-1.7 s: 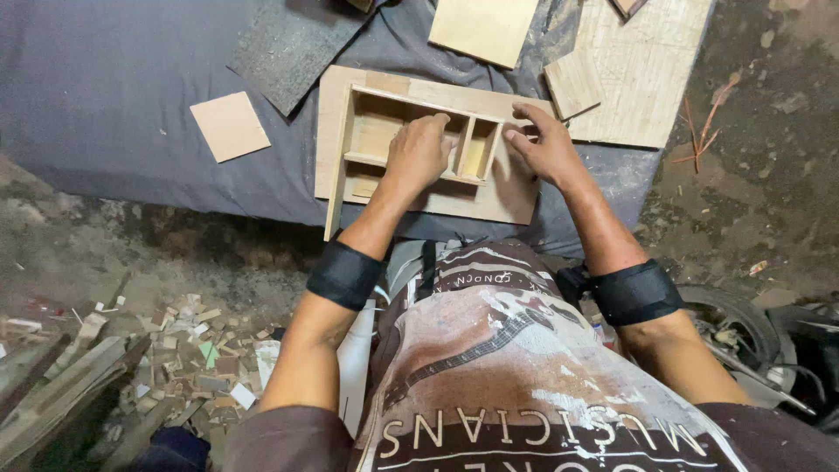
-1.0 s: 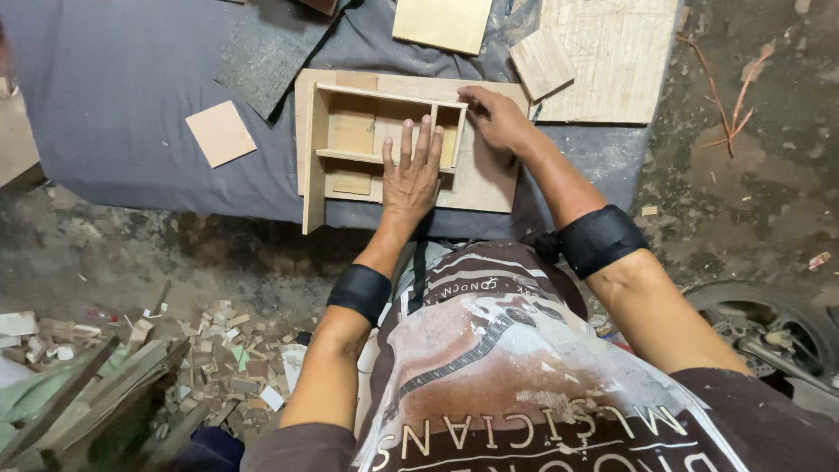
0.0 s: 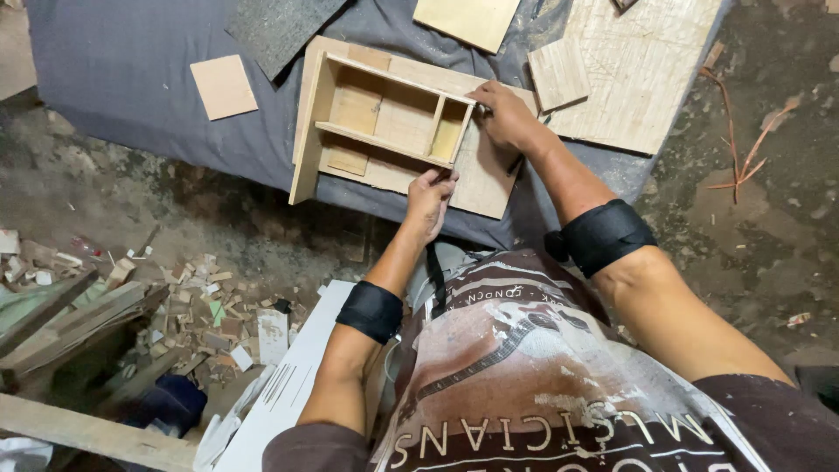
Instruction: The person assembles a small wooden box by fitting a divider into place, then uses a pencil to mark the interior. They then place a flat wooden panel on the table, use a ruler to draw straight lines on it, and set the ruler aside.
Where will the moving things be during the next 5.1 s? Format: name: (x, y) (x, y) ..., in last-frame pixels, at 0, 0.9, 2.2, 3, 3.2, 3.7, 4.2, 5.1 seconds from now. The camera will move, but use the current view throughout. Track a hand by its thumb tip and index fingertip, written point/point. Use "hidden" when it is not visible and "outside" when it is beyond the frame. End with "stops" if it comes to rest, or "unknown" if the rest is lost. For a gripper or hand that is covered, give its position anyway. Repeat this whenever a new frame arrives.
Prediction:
left hand: (453, 185)/(454, 169) (456, 185)/(458, 173) (357, 154)/(342, 149) (362, 152)/(347, 148) (352, 159)/(342, 154) (314, 152)/(289, 110) (312, 146)/(304, 105) (331, 60)/(344, 42)
right hand: (477, 118)/(466, 97) (482, 115)/(470, 98) (389, 93)/(382, 75) (386, 93)/(381, 76) (368, 89)/(366, 60) (341, 155)/(345, 140) (348, 147)/(348, 140) (358, 144)/(355, 138)

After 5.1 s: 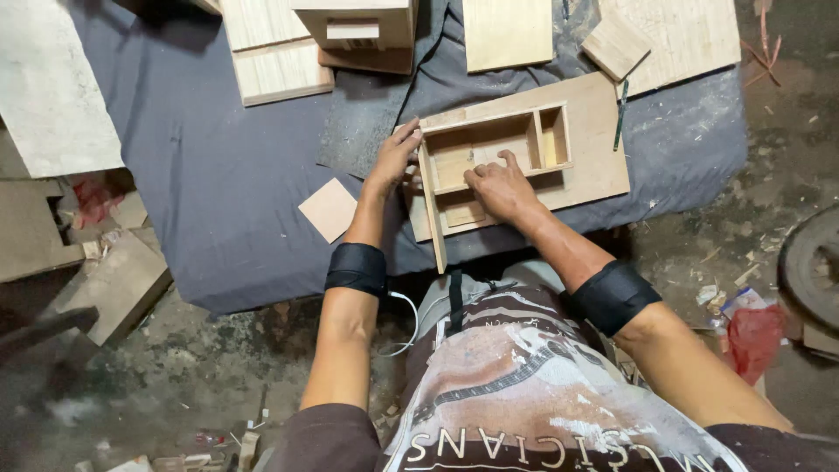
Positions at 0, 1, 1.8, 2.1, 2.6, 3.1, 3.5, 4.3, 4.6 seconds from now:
dark green pencil: (620, 114) (620, 114) (620, 114) (631, 102) (655, 90) (498, 215) (475, 218) (476, 216) (468, 212)
left hand: (421, 134)/(419, 117) (424, 133)/(431, 127) (430, 135)/(435, 124) (415, 146)/(422, 154) (425, 184)/(437, 190) (435, 193)/(437, 193) stops
right hand: (481, 185)/(474, 182) (482, 185)/(475, 182) (479, 196)/(480, 164) (625, 124)/(640, 112) (665, 104)/(665, 102) (519, 225)/(505, 215) (486, 224)/(476, 219) stops

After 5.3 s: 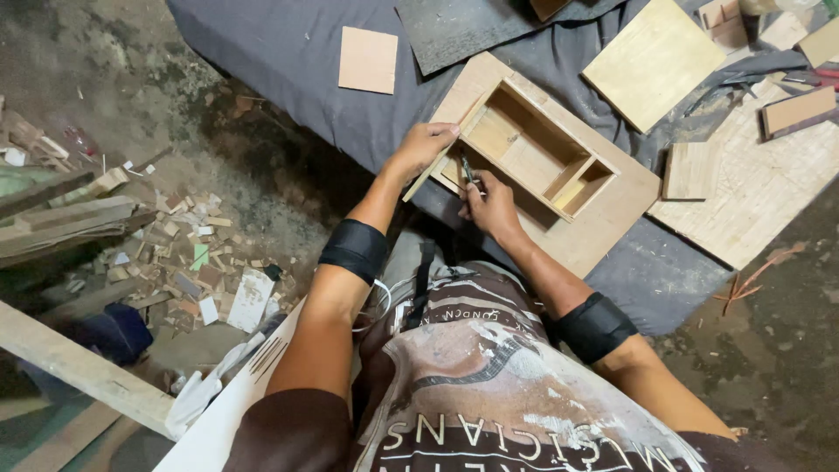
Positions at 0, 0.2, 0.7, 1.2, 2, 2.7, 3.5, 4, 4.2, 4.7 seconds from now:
dark green pencil: (469, 174) (468, 169) (618, 241) (792, 211) (765, 189) stops
left hand: (458, 131)/(459, 131) (458, 132)/(458, 133) (458, 137)/(457, 133) (452, 148)/(434, 134) (518, 207)/(510, 203) (553, 213)/(530, 204) (530, 195)/(499, 188) (525, 189)/(496, 180) stops
right hand: (470, 185)/(467, 176) (473, 191)/(468, 181) (600, 260)/(604, 247) (776, 213)/(770, 206) (765, 163)/(768, 152) (585, 157)/(567, 141) (571, 137)/(554, 116) (559, 139)/(545, 117) stops

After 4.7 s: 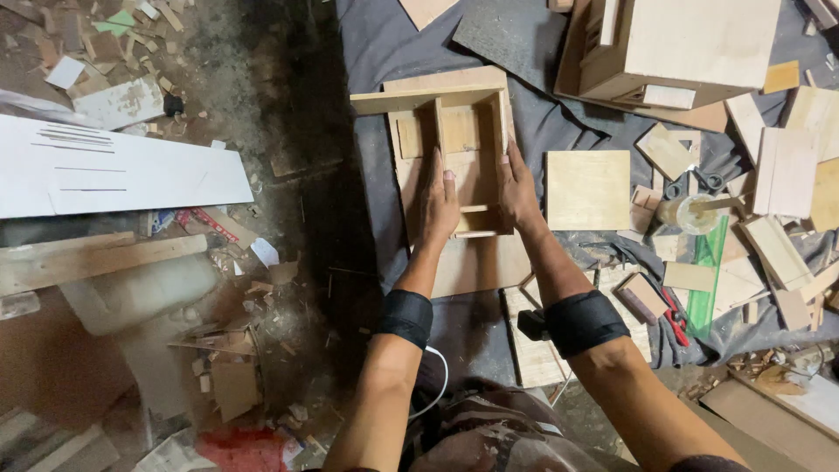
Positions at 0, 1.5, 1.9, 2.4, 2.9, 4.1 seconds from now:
pale yellow square plywood panel: (587, 190) (587, 190) (587, 190) (587, 190) (587, 190) (377, 161)
left hand: (448, 172)/(436, 148) (453, 199)/(440, 176) (453, 198)/(440, 175) (455, 186)/(430, 161) (477, 193)/(428, 160) (514, 224)/(507, 187)
right hand: (503, 154)/(507, 135) (507, 184)/(509, 163) (506, 182)/(507, 160) (526, 180)/(521, 167) (568, 211)/(642, 199) (401, 188)/(376, 161)

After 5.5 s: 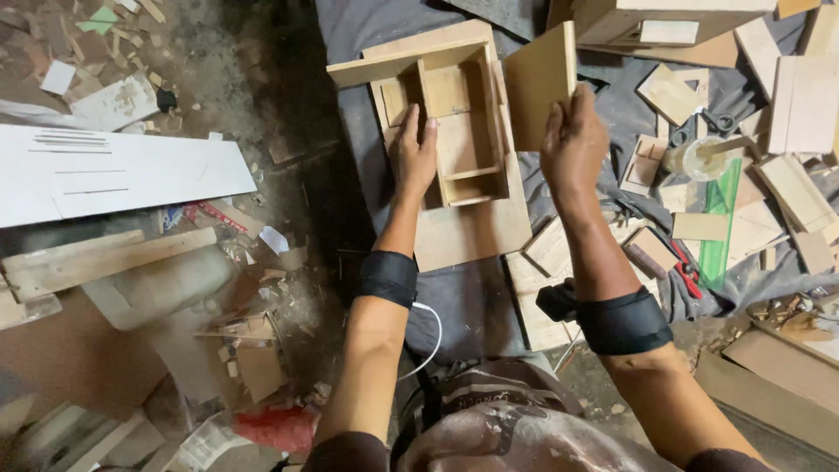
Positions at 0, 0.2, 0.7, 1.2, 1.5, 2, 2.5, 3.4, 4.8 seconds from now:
pale yellow square plywood panel: (540, 87) (526, 92) (557, 114) stops
left hand: (429, 122)/(415, 107) (432, 120)/(418, 108) (411, 133)/(403, 112) (440, 110)/(421, 83) (440, 109)/(419, 83) (438, 115)/(415, 88) (457, 218)/(454, 190) (441, 211)/(452, 196) (440, 190)/(434, 174)
right hand: (557, 107)/(566, 100) (545, 106)/(557, 78) (606, 121)/(623, 105) (500, 107)/(501, 88) (499, 108)/(498, 90) (506, 108)/(505, 88) (515, 206)/(508, 180) (507, 202)/(500, 191) (517, 179)/(511, 163)

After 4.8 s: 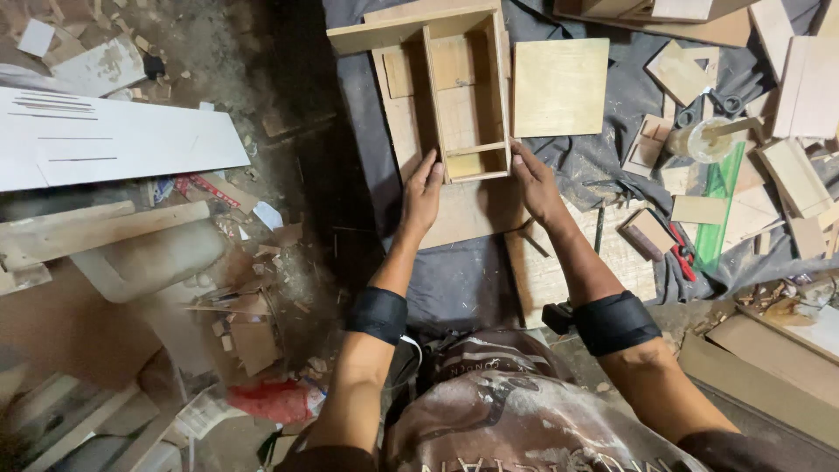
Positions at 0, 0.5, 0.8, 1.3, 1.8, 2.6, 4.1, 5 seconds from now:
pale yellow square plywood panel: (561, 88) (561, 88) (561, 88) (561, 88) (561, 88) (561, 88) (561, 88) (528, 26)
left hand: (439, 165)/(433, 149) (399, 234)/(399, 233) (446, 271)/(439, 272) (462, 314)/(464, 306) (421, 318)/(424, 315) (371, 279)/(367, 268) (377, 46)/outside (370, 25)/(384, 10)
right hand: (517, 156)/(512, 140) (568, 198)/(568, 193) (535, 245)/(533, 229) (472, 310)/(472, 293) (510, 320)/(518, 309) (586, 253)/(594, 250) (573, 134)/(623, 122) (539, 65)/(558, 50)

